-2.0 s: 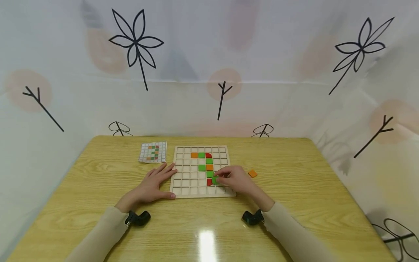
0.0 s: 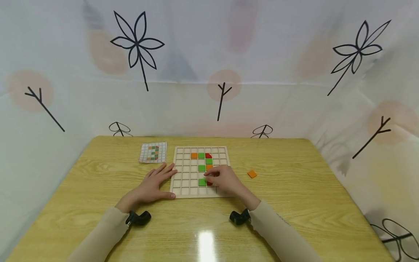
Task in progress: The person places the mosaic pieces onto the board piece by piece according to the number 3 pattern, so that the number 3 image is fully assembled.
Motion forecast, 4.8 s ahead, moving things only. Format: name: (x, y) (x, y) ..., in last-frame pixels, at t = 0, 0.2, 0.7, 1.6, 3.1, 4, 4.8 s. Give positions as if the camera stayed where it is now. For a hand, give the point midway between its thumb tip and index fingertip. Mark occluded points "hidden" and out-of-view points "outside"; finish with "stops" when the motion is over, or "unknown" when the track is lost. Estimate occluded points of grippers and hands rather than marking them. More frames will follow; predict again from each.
orange square mosaic tile: (252, 174) (252, 174) (252, 174) (252, 174) (252, 175) (234, 173) (202, 179)
right hand: (211, 179) (215, 176) (236, 168) (257, 171) (257, 176) (237, 174) (205, 181)

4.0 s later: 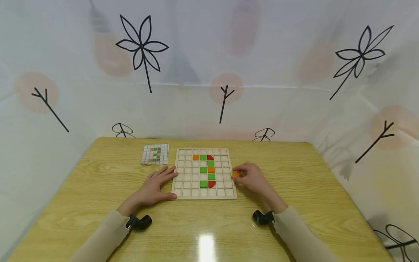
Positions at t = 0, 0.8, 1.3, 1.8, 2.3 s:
orange square mosaic tile: (236, 175) (203, 181) (197, 183) stops
right hand: (239, 176) (207, 183) (199, 185) stops

